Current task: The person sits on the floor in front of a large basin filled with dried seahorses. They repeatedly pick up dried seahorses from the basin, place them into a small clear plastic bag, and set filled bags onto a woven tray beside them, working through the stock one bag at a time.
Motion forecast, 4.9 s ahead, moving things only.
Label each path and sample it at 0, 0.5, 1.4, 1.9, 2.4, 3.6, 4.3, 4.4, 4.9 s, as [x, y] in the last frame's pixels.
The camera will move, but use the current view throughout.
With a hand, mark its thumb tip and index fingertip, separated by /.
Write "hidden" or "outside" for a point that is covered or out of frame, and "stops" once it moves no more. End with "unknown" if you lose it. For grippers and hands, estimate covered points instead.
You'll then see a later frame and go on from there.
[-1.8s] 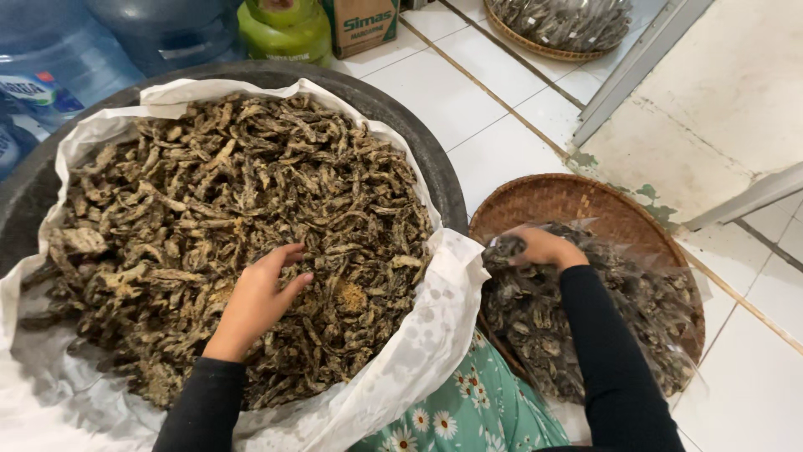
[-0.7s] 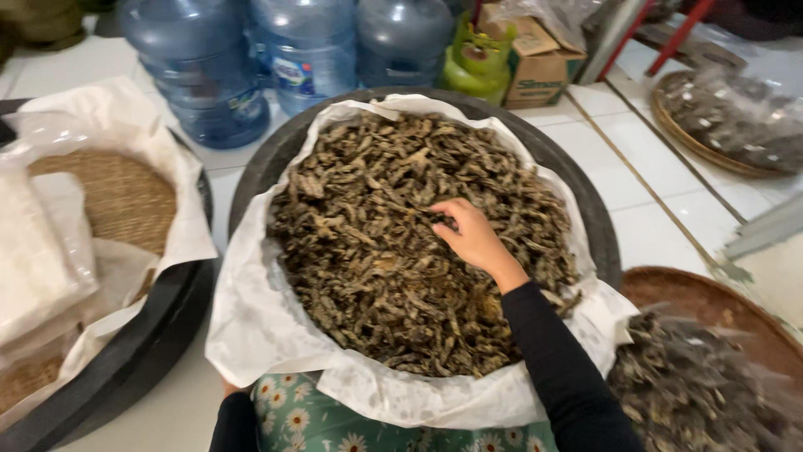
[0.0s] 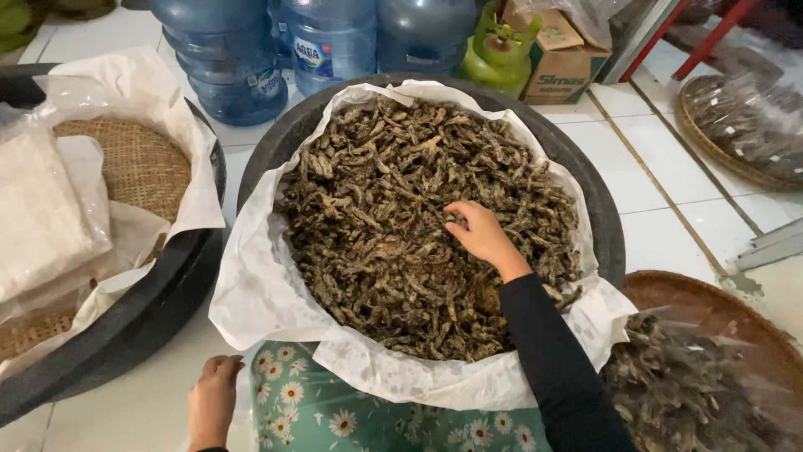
small clear plastic bag: [242, 395] [235, 394] [355, 130] [351, 149] [427, 180] [437, 200] [404, 172] [398, 166] [389, 166]
handful of dried seahorses: hidden [488, 246] [435, 235] [476, 183] [484, 183] [494, 180] [441, 207] [435, 214] [425, 214]
left hand: [235, 369]/[238, 360] [218, 388]/[210, 367] [274, 168]/[291, 185] [388, 158]/[377, 175] [388, 173]/[402, 174] [399, 214]/[398, 210] [414, 176]/[403, 193] [412, 175]/[401, 191] [416, 181]/[391, 174]
right hand: [446, 224]/[446, 211] [489, 291]/[478, 280] [435, 247]/[431, 228] [472, 191]/[473, 174] [473, 192]/[476, 173] [486, 188]/[492, 171] [442, 223]/[439, 202] [439, 233]/[431, 208] [440, 258]/[435, 242]

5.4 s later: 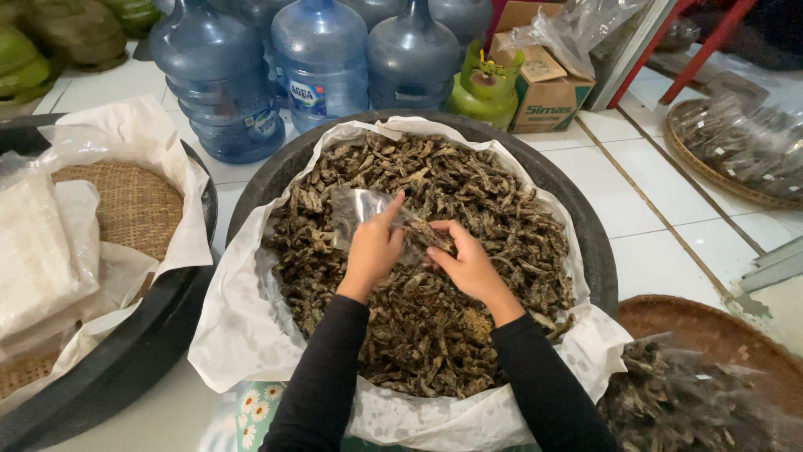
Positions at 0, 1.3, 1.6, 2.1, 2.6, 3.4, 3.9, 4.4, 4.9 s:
small clear plastic bag: [370, 220] [398, 279] [394, 232] [417, 269] [411, 265] [409, 261] [398, 263] [382, 252] [381, 255]
handful of dried seahorses: hidden hidden [528, 218] [524, 227] [491, 197] [445, 219] [416, 232] hidden hidden
left hand: [399, 225]/[402, 186] [400, 224]/[401, 235] [379, 185]/[385, 183] [429, 229]/[428, 217] [420, 218]/[419, 217] [411, 219]/[408, 235] [407, 213]/[403, 219] [372, 201]/[369, 217] [381, 205]/[375, 221]
right hand: [428, 248]/[426, 230] [483, 217]/[480, 209] [503, 240]/[545, 196] [502, 258]/[520, 223] [486, 213]/[503, 186] [452, 221]/[457, 201] [427, 254]/[427, 229] [419, 306]/[389, 301] [468, 281]/[448, 270]

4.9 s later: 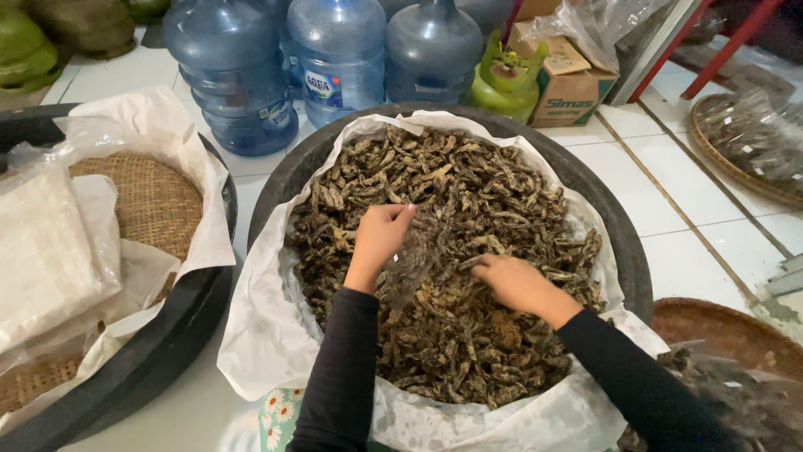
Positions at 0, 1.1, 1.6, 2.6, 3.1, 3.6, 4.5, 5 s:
small clear plastic bag: [412, 257] [415, 267] [407, 262] [445, 217] [420, 215] [422, 219] [431, 217] [434, 220]
left hand: [413, 205]/[405, 221] [420, 213]/[422, 220] [367, 236]/[365, 234] [405, 211]/[420, 199] [384, 211]/[403, 200] [382, 220]/[402, 206] [405, 216]/[424, 211] [403, 221]/[423, 211]
right hand: [499, 285]/[477, 272] [432, 239]/[427, 225] [426, 280]/[418, 249] [505, 237]/[514, 230] [463, 243]/[456, 212] [460, 253]/[458, 230] [484, 222]/[490, 216] [495, 220]/[495, 217]

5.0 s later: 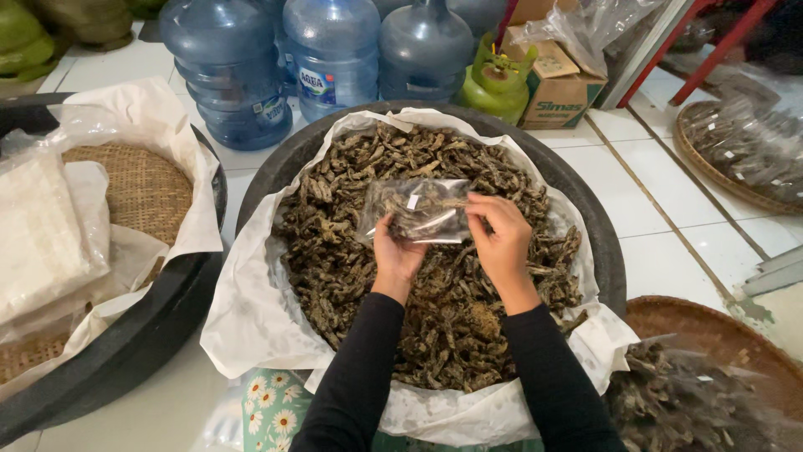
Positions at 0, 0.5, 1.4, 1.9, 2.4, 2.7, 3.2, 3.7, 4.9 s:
small clear plastic bag: [415, 211] [421, 212] [425, 215] [389, 210] [402, 208] [431, 213] [398, 208] [413, 211] [393, 204]
dried seahorse piece: hidden hidden hidden [474, 232] [494, 199] [459, 209] hidden hidden hidden
left hand: [387, 212]/[407, 204] [395, 207]/[412, 201] [404, 208]/[418, 205] [359, 213]/[376, 201] [368, 211]/[387, 202] [404, 209]/[424, 206] [366, 209]/[387, 202] [389, 209]/[404, 201] [369, 198]/[384, 194]
right hand: [470, 210]/[470, 206] [462, 213]/[468, 211] [459, 217]/[462, 206] [464, 239]/[481, 227] [497, 205]/[510, 200] [466, 220]/[468, 208] [463, 262]/[461, 242] [476, 219]/[478, 214] [443, 267]/[435, 255]

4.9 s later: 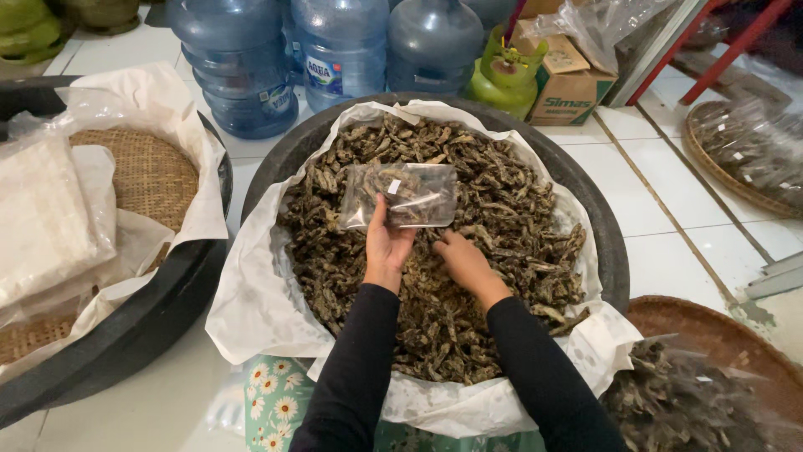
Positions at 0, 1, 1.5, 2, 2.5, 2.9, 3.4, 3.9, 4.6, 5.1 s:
small clear plastic bag: [399, 196] [490, 225] outside outside hidden hidden hidden hidden hidden hidden
small clear plastic bag: hidden hidden hidden hidden hidden hidden hidden hidden [219, 416] [378, 141]
left hand: [376, 190]/[390, 186] [498, 249]/[522, 259] [507, 274]/[507, 260] [498, 267]/[498, 253] [213, 293]/[185, 283] [277, 322]/[268, 297] [293, 278]/[287, 262] [252, 325]/[242, 314] [180, 416]/[168, 410] [368, 168]/[359, 178]
right hand: [446, 261]/[439, 249] [506, 274]/[512, 229] outside outside outside [478, 233]/[482, 207] [457, 235]/[457, 219] [461, 234]/[464, 218] [464, 241]/[465, 228] [460, 232]/[472, 206]

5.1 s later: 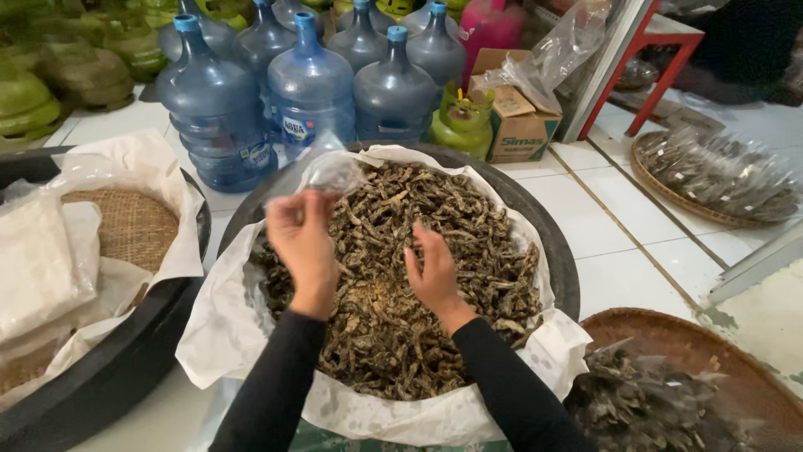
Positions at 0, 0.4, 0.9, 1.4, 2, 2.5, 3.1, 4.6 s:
small clear plastic bag: [320, 173] [387, 220] [419, 197] [409, 255] [376, 244] [386, 249] [387, 250] [393, 248]
handful of dried seahorses: hidden hidden hidden hidden [509, 251] [496, 248] [489, 238] [461, 204]
left hand: [313, 195]/[306, 204] [397, 231]/[387, 236] [417, 256]/[422, 221] [394, 226]/[384, 214] [327, 223]/[338, 233] [342, 223]/[349, 236] [340, 228]/[354, 242] [329, 247]/[346, 259]
right hand: [406, 249]/[413, 225] [406, 250]/[404, 226] [425, 233]/[429, 202] [399, 257]/[403, 217] [497, 252]/[527, 258] [470, 250]/[511, 243] [478, 252]/[502, 223] [459, 213]/[464, 189]

